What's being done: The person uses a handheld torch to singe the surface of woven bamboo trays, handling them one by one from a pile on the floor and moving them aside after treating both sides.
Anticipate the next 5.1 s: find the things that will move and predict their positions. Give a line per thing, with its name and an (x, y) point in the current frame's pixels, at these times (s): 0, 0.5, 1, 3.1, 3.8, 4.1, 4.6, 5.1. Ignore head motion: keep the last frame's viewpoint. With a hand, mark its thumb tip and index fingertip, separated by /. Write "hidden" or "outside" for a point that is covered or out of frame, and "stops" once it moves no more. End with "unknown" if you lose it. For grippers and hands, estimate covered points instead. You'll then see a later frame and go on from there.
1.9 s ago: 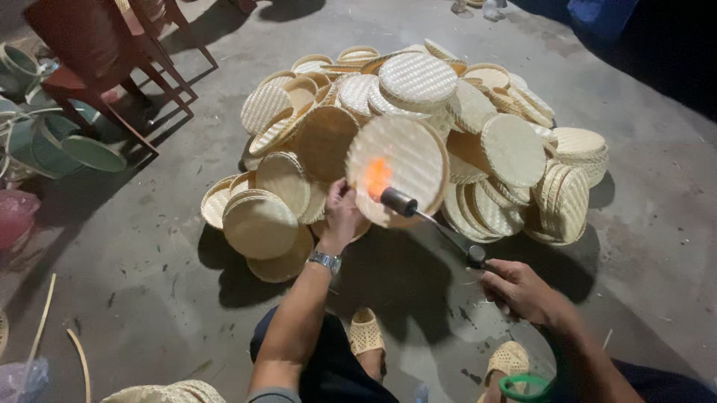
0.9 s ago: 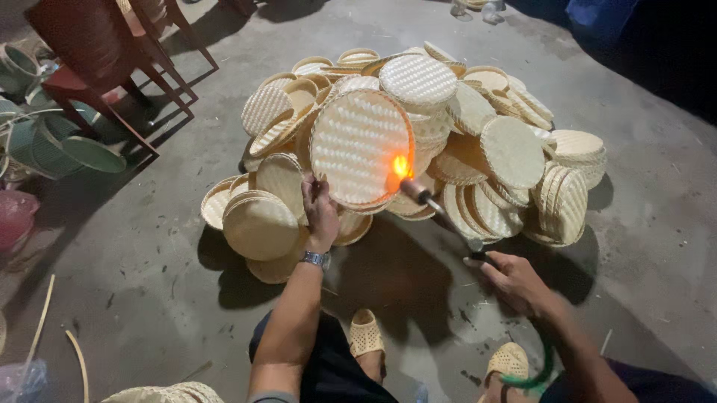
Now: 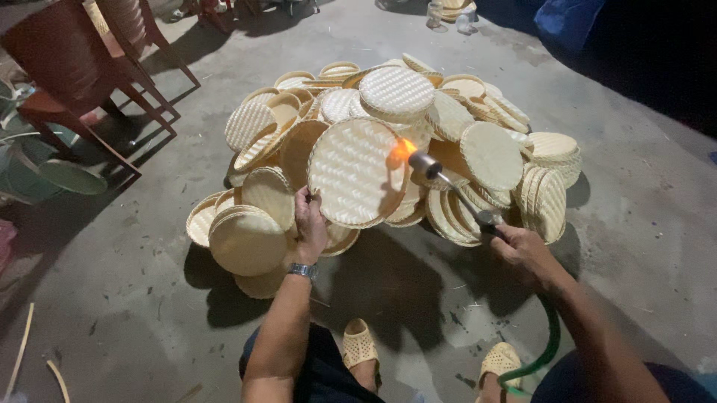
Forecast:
handheld gas torch with green hose: (463, 198) (463, 191) (424, 196) hidden hidden hidden (548, 168) (589, 186)
round woven bamboo tray: (357, 172) (365, 180) (384, 185) outside outside outside outside outside
left hand: (318, 194)/(317, 184) (323, 198)/(324, 187) (337, 202)/(338, 187) outside outside outside outside (324, 201)/(317, 195)
right hand: (492, 240)/(486, 240) (494, 233)/(483, 232) (461, 230)/(454, 237) unknown

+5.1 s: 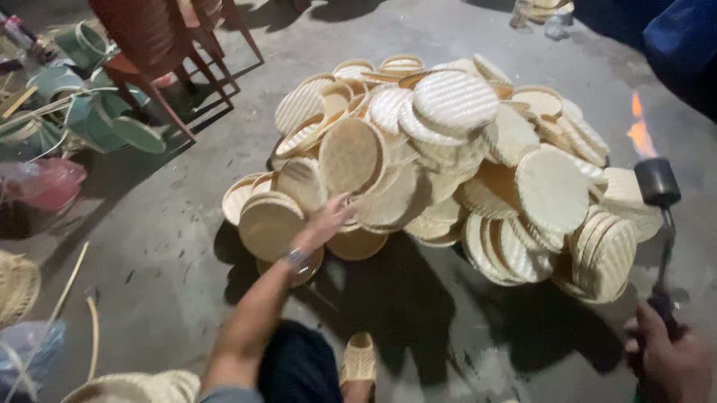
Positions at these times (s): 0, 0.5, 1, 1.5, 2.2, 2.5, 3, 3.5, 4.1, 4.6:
handheld gas torch with green hose: (667, 252) (701, 291) (678, 288) (651, 271) (673, 279) (684, 284) (631, 265) (475, 284) (487, 265) (501, 253)
round yellowish woven bamboo tray: hidden hidden hidden (404, 281) (377, 325) (378, 331) (396, 300) (393, 181) (384, 192) (393, 199)
round woven bamboo tray: hidden hidden hidden (434, 230) (452, 367) stops
round woven bamboo tray: hidden hidden hidden (417, 274) (428, 292) stops
round pale woven bamboo tray: (455, 101) (455, 101) (454, 107) (463, 156) stops
left hand: (354, 206)/(349, 196) (429, 128)/(405, 146) (428, 153)/(413, 166) (389, 251)/(398, 250) (401, 363)/(377, 358) (363, 339)/(341, 337) (370, 297)/(372, 298) (357, 208)/(359, 208) (346, 217)/(351, 210) (352, 221)/(357, 214)
right hand: (646, 311)/(636, 331) (643, 336)/(638, 356) (636, 344)/(633, 362) (632, 325)/(629, 343) (646, 333)/(637, 356) (658, 338)/(649, 363) (620, 320)/(618, 339) (523, 345)/(519, 324) (522, 329)/(517, 310) (533, 314)/(523, 298)

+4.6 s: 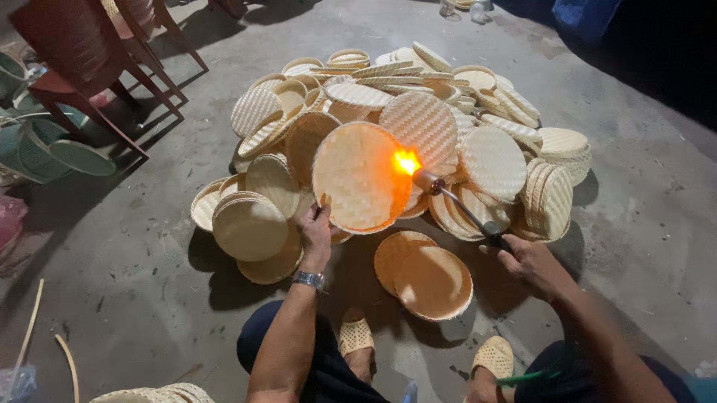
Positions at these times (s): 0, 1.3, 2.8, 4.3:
handheld gas torch with green hose: (465, 208) (435, 189) (497, 165) (434, 238)
round yellowish woven bamboo tray: (362, 178) (384, 203) (415, 188) (342, 163)
left hand: (327, 205)/(331, 198) (345, 208)/(350, 204) (385, 233)/(388, 220) (319, 207)/(314, 203)
right hand: (500, 254)/(490, 243) (483, 226)/(476, 223) (471, 212)/(477, 217) (473, 281)/(473, 281)

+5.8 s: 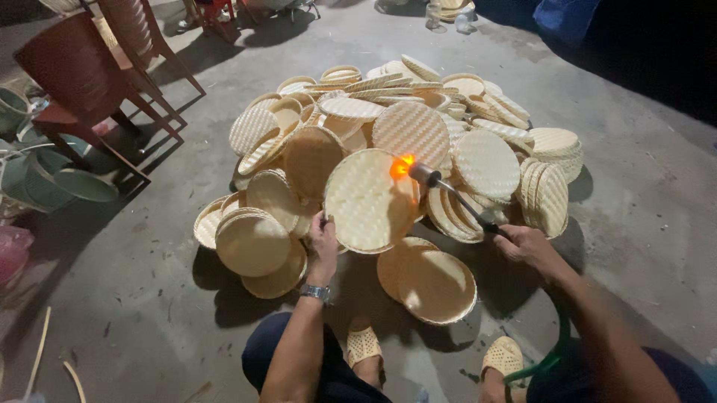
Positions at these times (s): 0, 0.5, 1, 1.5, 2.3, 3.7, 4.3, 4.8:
handheld gas torch with green hose: (462, 201) (467, 221) (486, 217) (469, 231) (447, 226) (414, 250) (464, 186) (442, 236)
round yellowish woven bamboo tray: (371, 201) (376, 202) (364, 235) (375, 223) (365, 220) (340, 196) (339, 194) (322, 181)
left hand: (330, 222)/(332, 212) (333, 211)/(331, 202) (354, 214)/(370, 199) (359, 204)/(351, 188) (326, 211)/(332, 203) (301, 206)/(302, 195) (281, 205)/(290, 192) (273, 206)/(276, 189)
right hand: (496, 239)/(494, 241) (492, 251)/(490, 255) (515, 262)/(501, 258) (500, 271)/(493, 281) (480, 264)/(469, 267) (463, 283)/(463, 292) (507, 221)/(496, 221) (490, 265)/(488, 272)

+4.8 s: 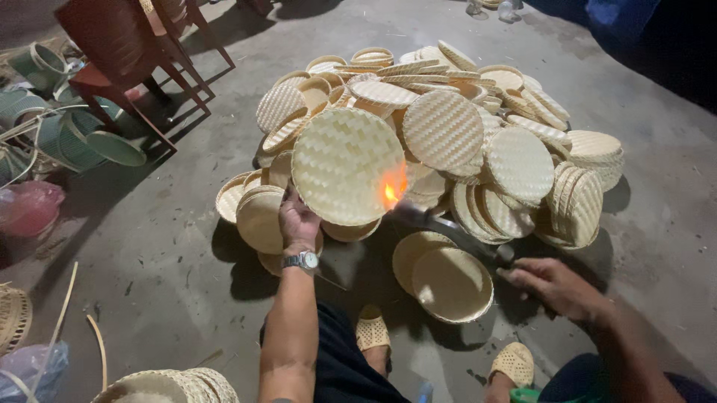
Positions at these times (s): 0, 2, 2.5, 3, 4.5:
handheld gas torch with green hose: (465, 234) hidden hidden hidden (536, 212)
round yellowish woven bamboo tray: (348, 167) (91, 390) outside outside outside
round woven bamboo tray: (453, 284) (453, 284) (453, 284) (453, 284) (427, 258)
left hand: (296, 186)/(300, 170) (198, 354)/(194, 340) outside (279, 292)/(259, 275) (413, 278)/(413, 277)

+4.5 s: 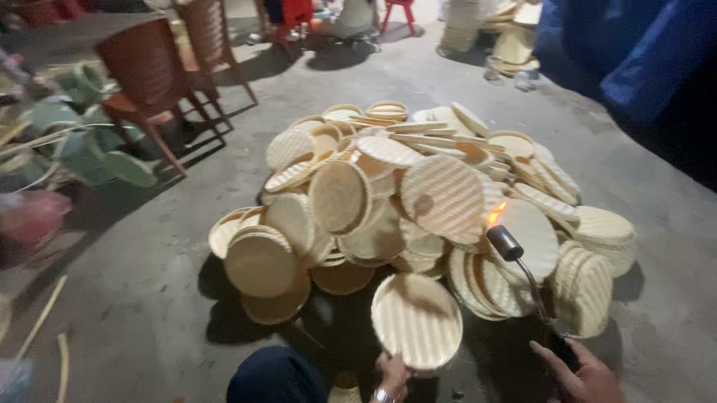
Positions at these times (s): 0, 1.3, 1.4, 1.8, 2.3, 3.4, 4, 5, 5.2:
handheld gas torch with green hose: (536, 291) (467, 285) (469, 280) (477, 280) (476, 273) (503, 253) (514, 243) (430, 322) (431, 334)
round woven bamboo tray: (417, 321) (363, 235) (364, 238) (371, 244) (381, 262) (405, 257) (443, 309) (364, 238) (351, 230)
left hand: (400, 342)/(400, 340) (330, 260)/(335, 257) (330, 260)/(336, 258) (332, 261)/(337, 256) (342, 263)/(338, 268) (358, 278)/(364, 271) (374, 280)/(360, 253) (323, 249)/(326, 242) (311, 246)/(312, 236)
right hand: (549, 353)/(542, 342) (505, 342)/(505, 321) (508, 337)/(505, 323) (511, 328)/(511, 317) (508, 322)/(505, 312) (488, 315)/(495, 320) (499, 313)/(507, 306) (471, 378)/(472, 378) (472, 383)/(473, 380)

